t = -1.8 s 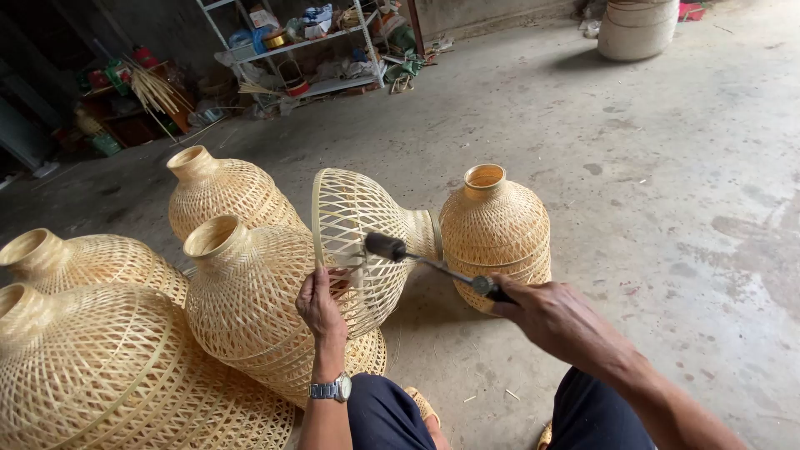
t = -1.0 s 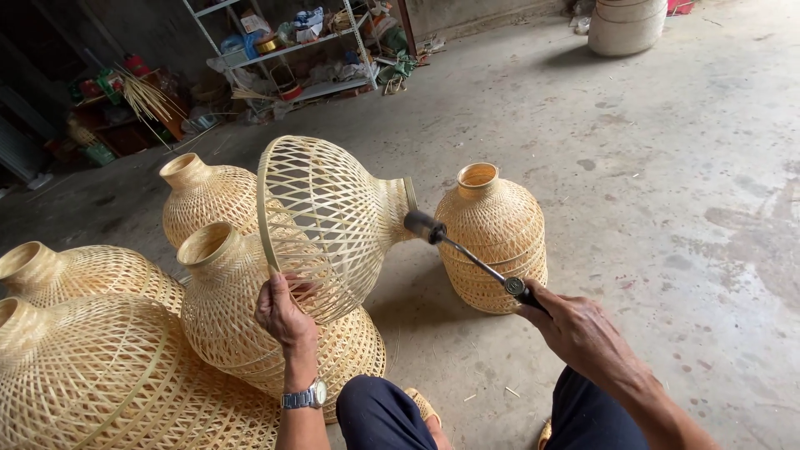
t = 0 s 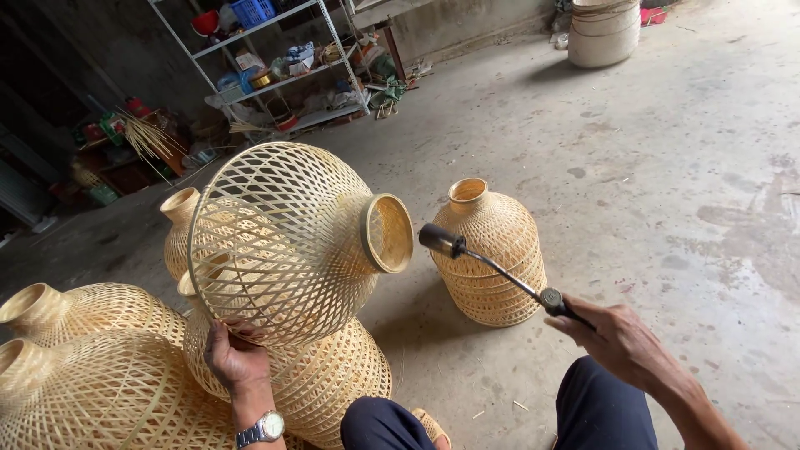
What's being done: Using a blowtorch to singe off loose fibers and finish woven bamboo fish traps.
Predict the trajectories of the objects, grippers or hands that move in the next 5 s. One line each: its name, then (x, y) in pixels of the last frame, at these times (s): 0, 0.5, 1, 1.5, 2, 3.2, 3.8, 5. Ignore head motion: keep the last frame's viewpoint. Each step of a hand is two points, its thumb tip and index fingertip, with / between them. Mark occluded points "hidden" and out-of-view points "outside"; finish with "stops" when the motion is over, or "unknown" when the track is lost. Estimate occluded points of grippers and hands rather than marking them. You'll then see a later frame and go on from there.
funnel-shaped woven bamboo trap: (295, 241) (299, 247) (310, 253) (421, 301) (497, 346) (411, 258) (416, 265) (426, 258)
gas blowtorch with green hose: (504, 273) (471, 295) (517, 249) (479, 225) (452, 254) (529, 335) (543, 339) (543, 304)
left hand: (218, 322)/(226, 317) (238, 319)/(250, 316) (226, 326)/(242, 326) (333, 350)/(339, 346) (390, 327)/(397, 314) (388, 292)/(385, 286) (368, 301)/(372, 300) (388, 292)/(388, 287)
right hand: (553, 321)/(556, 317) (523, 347)/(517, 322) (562, 298)/(568, 319) (500, 294)/(522, 294) (494, 305)/(507, 306) (566, 394)/(575, 380) (577, 397)/(586, 395) (591, 340)/(607, 340)

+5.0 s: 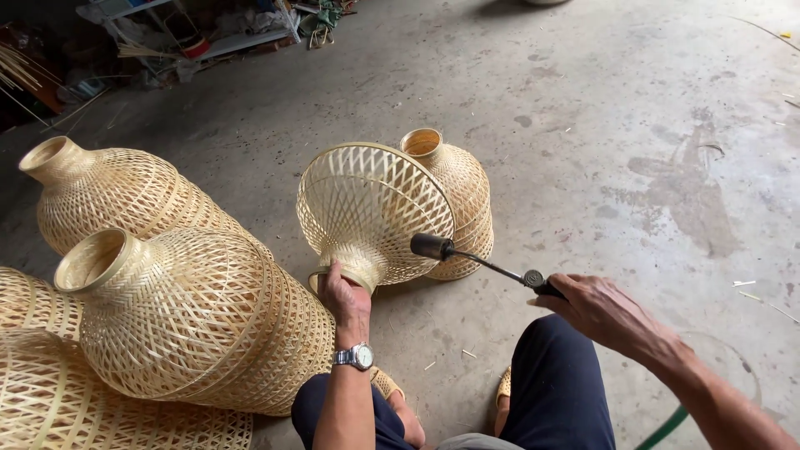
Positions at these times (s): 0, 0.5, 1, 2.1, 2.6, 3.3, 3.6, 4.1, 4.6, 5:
funnel-shaped woven bamboo trap: (371, 219) (377, 220) (376, 221) (369, 220) (363, 220) (355, 233) (357, 229) (364, 226) (361, 232) (363, 236)
gas blowtorch with green hose: (494, 267) (459, 263) (506, 236) (507, 237) (502, 243) (479, 271) (497, 247) (496, 235) (466, 262) (476, 250)
left hand: (331, 259)/(330, 251) (339, 259)/(345, 251) (328, 261)/(331, 255) (316, 262)/(326, 249) (328, 265)/(327, 258) (319, 273)/(327, 258) (325, 273)/(324, 263) (324, 274)/(326, 263) (323, 276)/(324, 266) (329, 278)/(329, 266)
right hand: (539, 303)/(552, 300) (509, 297)/(522, 291) (554, 275)/(567, 269) (554, 284)/(575, 281) (549, 288)/(567, 286) (528, 308)/(540, 299) (538, 290)/(552, 284) (536, 282)/(549, 276) (507, 302)/(525, 297) (522, 293)/(537, 289)

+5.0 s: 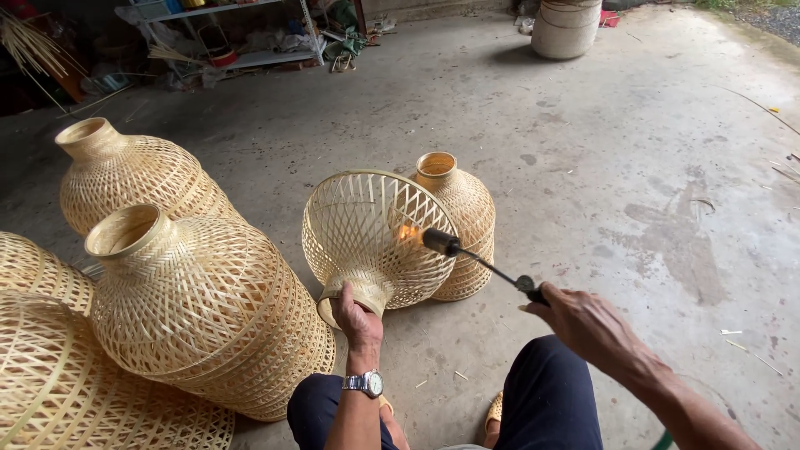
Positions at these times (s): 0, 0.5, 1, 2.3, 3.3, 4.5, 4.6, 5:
gas blowtorch with green hose: (489, 266) (487, 279) (490, 272) (491, 257) (554, 209) (483, 285) (476, 291) (493, 272)
left hand: (342, 282)/(341, 271) (347, 281)/(343, 270) (343, 283)/(340, 275) (325, 288)/(335, 274) (323, 293)/(339, 275) (324, 278)/(330, 269) (333, 276)/(333, 267) (342, 271)/(341, 260)
right hand: (531, 311)/(546, 309) (529, 318)/(545, 318) (532, 313)/(550, 314) (533, 303)/(550, 305) (588, 272)/(593, 271) (523, 331)/(530, 330) (521, 332)/(526, 330) (527, 321)/(539, 320)

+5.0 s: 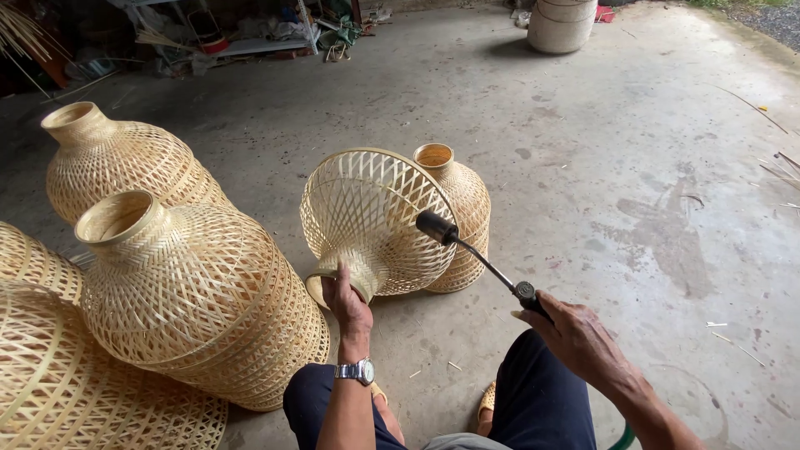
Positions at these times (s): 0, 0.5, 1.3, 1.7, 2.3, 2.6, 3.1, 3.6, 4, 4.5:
funnel-shaped woven bamboo trap: (375, 226) (366, 223) (372, 223) (368, 211) (373, 211) (366, 215) (362, 216) (363, 216) (374, 222) (384, 229)
gas blowtorch with green hose: (489, 266) (485, 278) (470, 283) (470, 275) (482, 261) (511, 246) (496, 246) (520, 232) (518, 206) (484, 197)
left hand: (338, 264)/(336, 253) (336, 268)/(329, 257) (354, 269)/(354, 261) (371, 274)/(367, 284) (365, 296)/(376, 273) (357, 297)/(369, 274) (353, 298)/(367, 278) (353, 303)/(362, 285) (356, 309)/(365, 291) (370, 296)/(371, 293)
right hand: (522, 315)/(534, 314) (529, 323)/(532, 321) (512, 328)/(518, 324) (510, 322)/(514, 316) (526, 307)/(534, 304) (543, 300)/(551, 292) (533, 297)/(542, 289) (562, 274)/(563, 277) (557, 248)/(566, 255) (528, 231)/(544, 229)

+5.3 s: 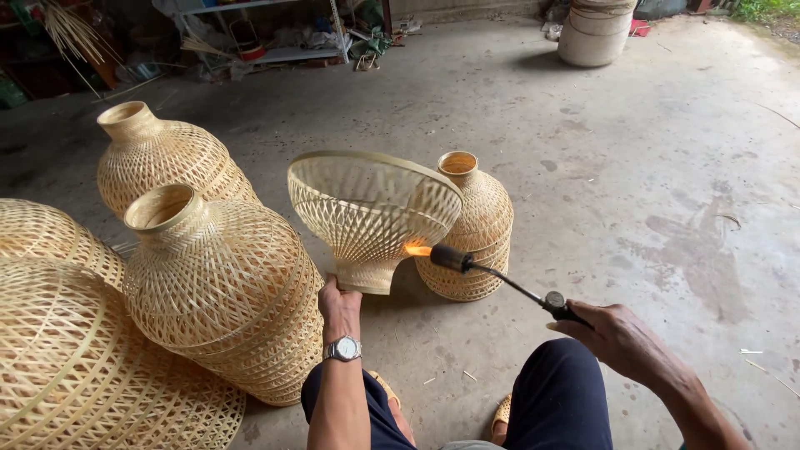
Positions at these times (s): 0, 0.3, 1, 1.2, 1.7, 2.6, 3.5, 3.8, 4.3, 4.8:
funnel-shaped woven bamboo trap: (372, 216) (360, 228) (386, 309) (409, 325) (445, 304) (409, 289) (376, 286) (364, 269) (368, 255) (417, 293)
gas blowtorch with green hose: (511, 283) (530, 279) (599, 276) (593, 260) (538, 241) (577, 221) (580, 244) (578, 286) (552, 307) (500, 230)
left hand: (327, 270)/(333, 262) (342, 277)/(346, 265) (343, 250)/(355, 247) (349, 242)/(359, 239) (388, 246)/(387, 258) (327, 263)/(340, 271) (328, 313)/(342, 306) (313, 316)/(327, 308) (305, 302)/(306, 293) (336, 297)/(349, 297)
right hand: (556, 325)/(570, 328) (575, 317)/(587, 337) (649, 299)/(678, 327) (650, 282)/(672, 303) (588, 262)/(592, 261) (636, 252)/(640, 252) (636, 275)/(645, 284) (636, 312)/(646, 321) (614, 331)/(622, 333) (548, 265)/(546, 260)

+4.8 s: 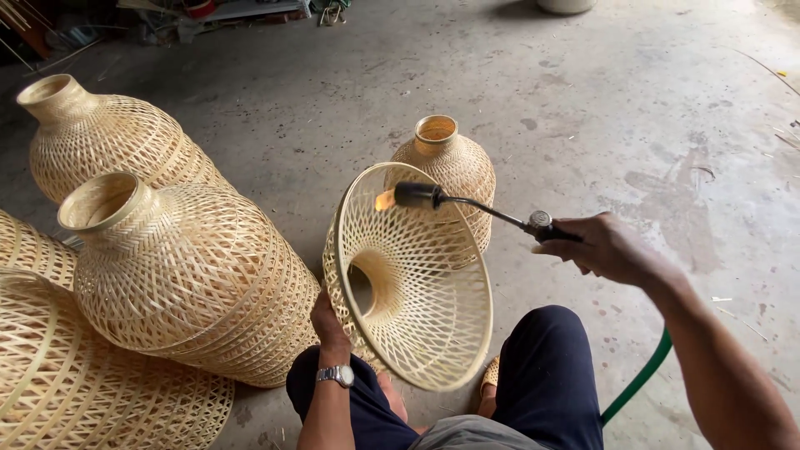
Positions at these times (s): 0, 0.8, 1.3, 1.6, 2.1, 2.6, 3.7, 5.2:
funnel-shaped woven bamboo trap: (405, 275) (425, 306) (451, 305) (434, 270) (417, 263) (400, 259) (379, 230) (416, 231)
gas blowtorch with green hose: (491, 211) (506, 185) (509, 195) (442, 258) (459, 255) (489, 260) (488, 285) (461, 285)
left hand: (321, 285)/(334, 284) (338, 349)/(369, 330) (361, 328)/(365, 318) (349, 299)/(334, 279) (342, 297)/(320, 279) (339, 301)/(311, 282) (341, 306)/(316, 293) (336, 298)/(310, 281)
right hand: (543, 248)/(540, 241) (523, 246)/(539, 247) (527, 244)/(549, 246) (481, 295)/(496, 292) (487, 296)/(500, 289) (513, 297)/(527, 298) (517, 329)/(536, 329) (492, 329)/(508, 325)

